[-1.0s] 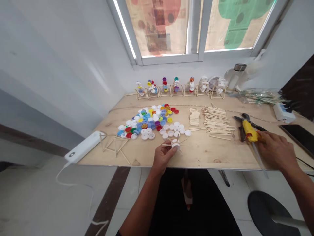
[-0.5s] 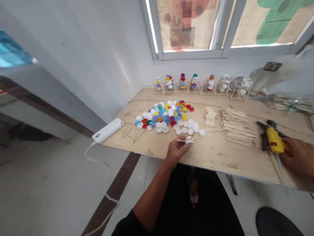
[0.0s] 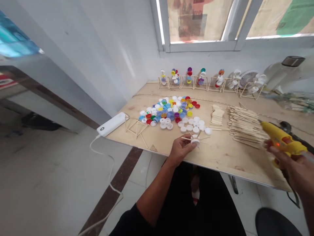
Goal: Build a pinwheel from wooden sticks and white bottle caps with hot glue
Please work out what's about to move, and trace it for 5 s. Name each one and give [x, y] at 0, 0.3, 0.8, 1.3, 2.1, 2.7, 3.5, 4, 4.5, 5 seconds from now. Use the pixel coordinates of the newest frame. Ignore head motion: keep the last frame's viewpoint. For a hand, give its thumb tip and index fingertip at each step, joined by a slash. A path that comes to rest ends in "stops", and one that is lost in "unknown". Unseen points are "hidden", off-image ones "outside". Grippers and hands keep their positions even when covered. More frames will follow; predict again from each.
yellow hot glue gun: [282, 140] [244, 153] [231, 158] [229, 161] [228, 161] [227, 160] [227, 160] [227, 160] [228, 159] [229, 159]
right hand: [267, 147]/[267, 144] [237, 158]/[235, 153] [224, 165]/[222, 159] [220, 165]/[221, 165] [218, 164]/[222, 167] [218, 163]/[220, 164] stops

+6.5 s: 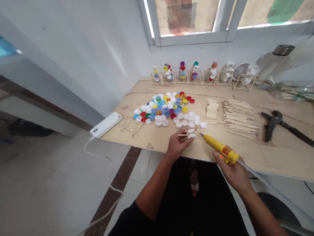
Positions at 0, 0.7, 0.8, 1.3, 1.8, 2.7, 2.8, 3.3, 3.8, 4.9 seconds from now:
yellow hot glue gun: [221, 149] [221, 149] [221, 149] [222, 150] [223, 149] [223, 150] [223, 150] [223, 150] [241, 145] [299, 135]
right hand: [214, 153]/[216, 153] [215, 153]/[217, 154] [215, 153]/[217, 155] [214, 154]/[216, 153] [215, 153]/[217, 153] [215, 154]/[216, 152] [215, 154]/[217, 153] [215, 154]/[217, 154] [226, 147]/[225, 150] [288, 137]/[293, 139]

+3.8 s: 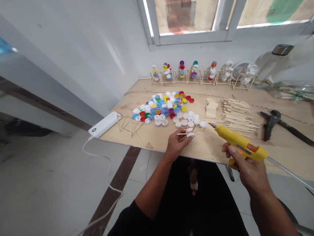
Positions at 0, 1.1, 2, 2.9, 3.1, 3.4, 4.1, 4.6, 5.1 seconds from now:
yellow hot glue gun: [240, 144] [298, 134] [274, 130] [275, 135] stops
white bottle cap: [203, 124] [203, 124] [203, 124] [203, 124] [203, 123] [204, 124] [199, 136] [197, 136] [195, 136]
left hand: [193, 138]/[190, 134] [193, 139]/[190, 135] [193, 138]/[188, 135] [187, 134]/[183, 132] stops
right hand: [226, 147]/[224, 149] [287, 137]/[291, 139] [277, 143]/[277, 130] [205, 126]/[205, 121] [203, 126]/[203, 123] [204, 126]/[204, 123] [200, 138]/[200, 133] [200, 141]/[197, 132] [199, 139]/[196, 134]

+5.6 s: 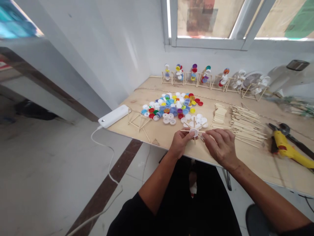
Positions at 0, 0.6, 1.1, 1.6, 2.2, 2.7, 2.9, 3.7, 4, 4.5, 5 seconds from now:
white bottle cap: [203, 137] [205, 135] [205, 133] [207, 132] [209, 134] stops
left hand: [196, 133]/[194, 132] [196, 133]/[195, 132] [197, 134]/[195, 134] [198, 138]/[195, 136] stops
right hand: [206, 140]/[203, 135] [207, 139]/[204, 133] [206, 136]/[206, 129] [206, 135]/[207, 130] [206, 136]/[210, 133] [205, 137]/[211, 136] [206, 139]/[209, 132] [207, 140]/[206, 133] stops

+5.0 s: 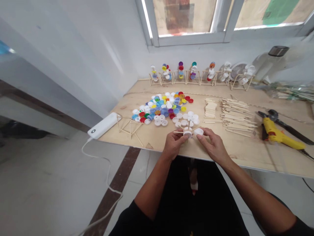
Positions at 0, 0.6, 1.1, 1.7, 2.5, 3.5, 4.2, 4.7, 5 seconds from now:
white bottle cap: [199, 132] [199, 132] [199, 133] [198, 132] [197, 133] [199, 132] [201, 139] stops
left hand: [189, 137]/[187, 134] [190, 137]/[188, 134] [190, 137]/[188, 134] [190, 136]/[188, 133] [189, 134]/[190, 134] [189, 135]/[187, 133] [195, 141]/[192, 136] stops
right hand: [197, 136]/[195, 131] [197, 136]/[195, 131] [197, 138]/[195, 133] [200, 138]/[200, 129] [198, 133]/[197, 133] [208, 138]/[208, 127] [203, 136]/[200, 136] [203, 136]/[202, 137] [202, 134]/[202, 137]

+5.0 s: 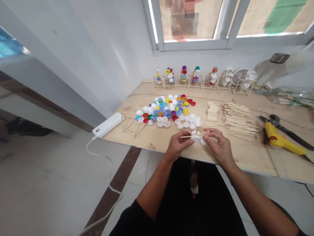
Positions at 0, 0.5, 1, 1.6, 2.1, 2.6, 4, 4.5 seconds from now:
pinwheel with white hub and wooden spokes: [195, 136] [192, 135] [192, 135] [191, 135] [192, 135] [189, 134] stops
white bottle cap: [203, 141] [198, 142] [197, 142] [196, 143] [195, 143] [194, 142] stops
white bottle cap: [198, 124] [198, 124] [198, 124] [198, 124] [198, 124] [198, 124] [202, 138] [203, 139]
left hand: [195, 142]/[193, 136] [192, 139]/[189, 133] [192, 139]/[189, 133] [191, 139]/[189, 135] [191, 139]/[189, 134] [188, 136]/[187, 133] stops
right hand: [204, 136]/[204, 139] [200, 138]/[200, 140] [200, 138]/[199, 141] [198, 139]/[198, 142] [198, 140]/[197, 142] [201, 134]/[198, 135] [202, 137]/[201, 139] [202, 141]/[200, 136]

